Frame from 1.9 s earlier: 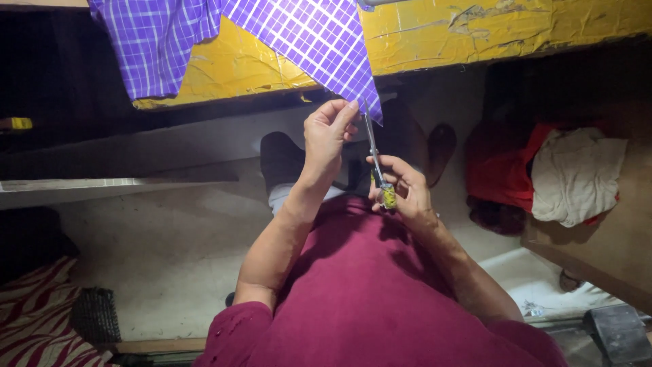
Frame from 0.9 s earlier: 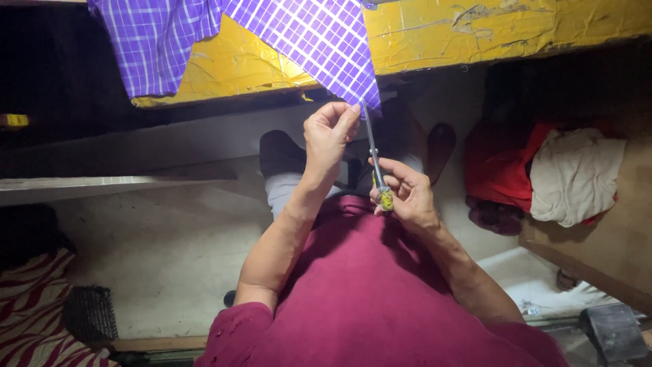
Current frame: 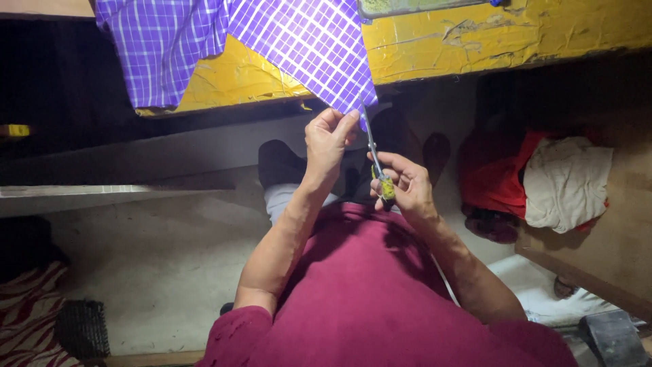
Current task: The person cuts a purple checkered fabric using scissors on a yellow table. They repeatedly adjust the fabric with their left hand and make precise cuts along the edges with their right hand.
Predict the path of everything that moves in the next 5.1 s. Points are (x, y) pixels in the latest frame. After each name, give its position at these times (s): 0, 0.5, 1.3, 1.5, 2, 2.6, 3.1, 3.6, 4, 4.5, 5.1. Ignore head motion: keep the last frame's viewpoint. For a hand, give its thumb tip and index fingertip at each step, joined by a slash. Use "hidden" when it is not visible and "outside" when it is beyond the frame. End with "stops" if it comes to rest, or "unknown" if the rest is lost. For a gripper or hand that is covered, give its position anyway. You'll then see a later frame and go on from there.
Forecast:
purple checkered fabric: (270, 28) (268, 27) (267, 23) (265, 22) (265, 21) (262, 23) (257, 20) (257, 24) (254, 28) (253, 30) (250, 34)
scissors with yellow-wrapped handles: (375, 158) (374, 153) (373, 144) (372, 142) (372, 135) (372, 128) (375, 128) (374, 128) (372, 125) (371, 119) (369, 114)
left hand: (356, 112)/(354, 121) (357, 115)/(355, 124) (353, 113)/(352, 122) (354, 117)/(353, 126) (356, 124)/(355, 132) (360, 135)/(358, 142) (350, 116)/(347, 126) (356, 126)/(352, 137) (358, 135)/(354, 145) (361, 145)/(357, 153) (365, 157)/(360, 165)
right hand: (372, 183)/(371, 158) (369, 179)/(370, 155) (368, 166)/(368, 147) (368, 161)/(368, 142) (368, 154)/(367, 138) (369, 148)/(366, 133) (372, 146)/(368, 134) (369, 148)/(367, 134) (369, 145)/(367, 130) (368, 138)/(366, 125) (366, 133)/(365, 118)

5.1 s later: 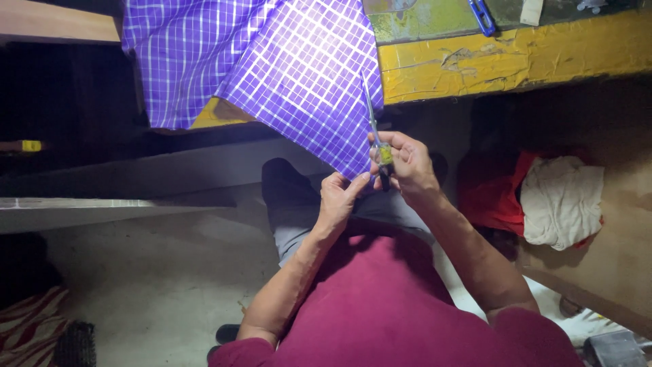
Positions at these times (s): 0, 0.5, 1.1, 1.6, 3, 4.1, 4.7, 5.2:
purple checkered fabric: (265, 59) (266, 57) (245, 48) (249, 57) (247, 65) (245, 56) (242, 58) (244, 63)
scissors with yellow-wrapped handles: (375, 133) (375, 123) (380, 127) (382, 142) (376, 129) (372, 110) (389, 140) (387, 134)
left hand: (371, 173)/(366, 181) (376, 177)/(373, 182) (321, 93)/(301, 55) (342, 68)/(323, 33) (346, 65)/(322, 24) (348, 70)/(321, 28) (312, 10)/outside unknown
right hand: (372, 150)/(370, 136) (369, 138)/(369, 128) (380, 148)/(373, 136) (386, 164)/(377, 151) (380, 151)/(371, 136) (370, 130)/(365, 119) (394, 163)/(385, 150) (393, 155)/(381, 144)

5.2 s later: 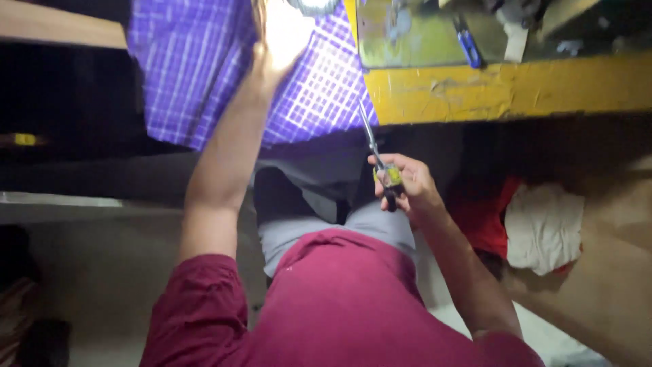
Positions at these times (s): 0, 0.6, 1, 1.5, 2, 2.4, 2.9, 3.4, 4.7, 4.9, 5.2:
scissors with yellow-wrapped handles: (376, 155) (368, 140) (367, 143) (363, 135) (362, 134) (361, 130) stops
right hand: (381, 175)/(371, 164) (380, 157)/(365, 151) (370, 162)/(363, 151) (361, 157)/(357, 144) (361, 153)/(356, 142) (363, 143)/(354, 137) (361, 140)/(352, 135) (357, 140)/(349, 135) (356, 146)/(351, 139) (356, 140)/(349, 136) (352, 148)/(350, 137)

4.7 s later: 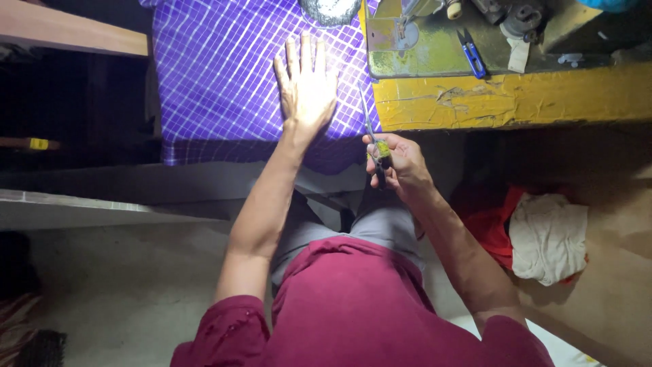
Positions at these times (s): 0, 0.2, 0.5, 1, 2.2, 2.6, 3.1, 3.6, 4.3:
scissors with yellow-wrapped handles: (371, 136) (369, 132) (369, 132) (368, 128) (363, 114) (363, 103) (361, 94) (360, 90) (362, 80)
left hand: (335, 67)/(318, 35) (336, 75)/(318, 41) (336, 75)/(319, 41) (343, 84)/(322, 49) (344, 94)/(324, 56) stops
right hand: (369, 147)/(363, 141) (369, 142)/(361, 138) (365, 150)/(362, 139) (362, 147)/(360, 136) (358, 130)/(354, 124) (367, 110)/(357, 113) (366, 96)/(355, 104) (368, 95)/(358, 101) (363, 87)/(358, 92)

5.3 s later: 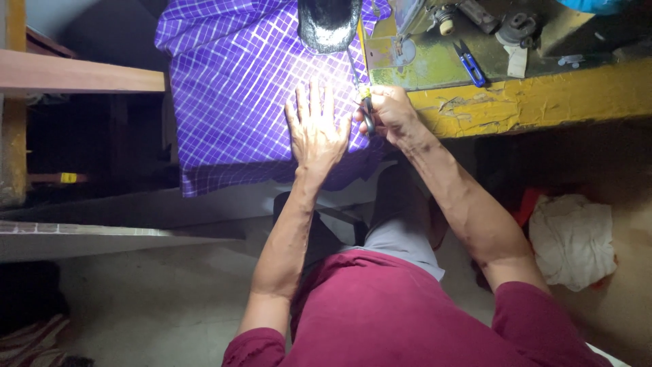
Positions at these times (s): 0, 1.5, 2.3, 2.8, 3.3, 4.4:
purple checkered fabric: (267, 94) (272, 77) (276, 70) (276, 71) (276, 74) (268, 97)
scissors with yellow-wrapped handles: (360, 90) (350, 70) (347, 56) (345, 49) (345, 48) (470, 121)
left hand: (349, 116)/(328, 86) (350, 116)/(331, 87) (349, 116)/(331, 83) (349, 118)/(331, 84) (349, 120)/(332, 85) (337, 78)/(330, 61)
right hand: (360, 101)/(358, 102) (353, 59)/(346, 67) (347, 50)/(344, 56) (344, 42)/(343, 49) (345, 33)/(347, 34) (476, 156)/(480, 124)

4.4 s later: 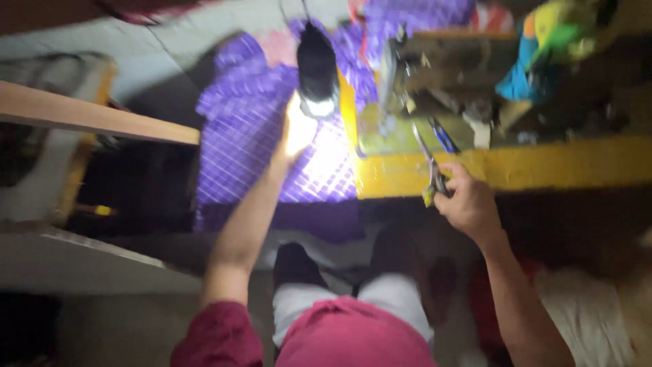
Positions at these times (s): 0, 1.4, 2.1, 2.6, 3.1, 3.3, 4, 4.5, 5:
purple checkered fabric: (267, 143) (238, 156) (251, 151) (255, 151) (271, 160) (271, 160) (286, 168) stops
scissors with yellow-wrapped handles: (431, 166) (425, 122) (429, 190) (400, 250) (385, 259) (382, 257) (372, 270) (368, 258) (366, 257)
left hand: (325, 130)/(319, 117) (200, 188)/(206, 169) (301, 151)/(294, 127) (319, 162)/(306, 137) (331, 215)/(324, 222) (345, 217)/(342, 210) (350, 221)/(352, 226) stops
right hand: (437, 195)/(440, 169) (431, 142)/(432, 134) (441, 213)/(429, 180) (402, 275)/(395, 257) (384, 287)/(380, 260) (386, 287)/(379, 260) (375, 296)/(367, 275) (367, 284)/(362, 259) (367, 284)/(362, 258)

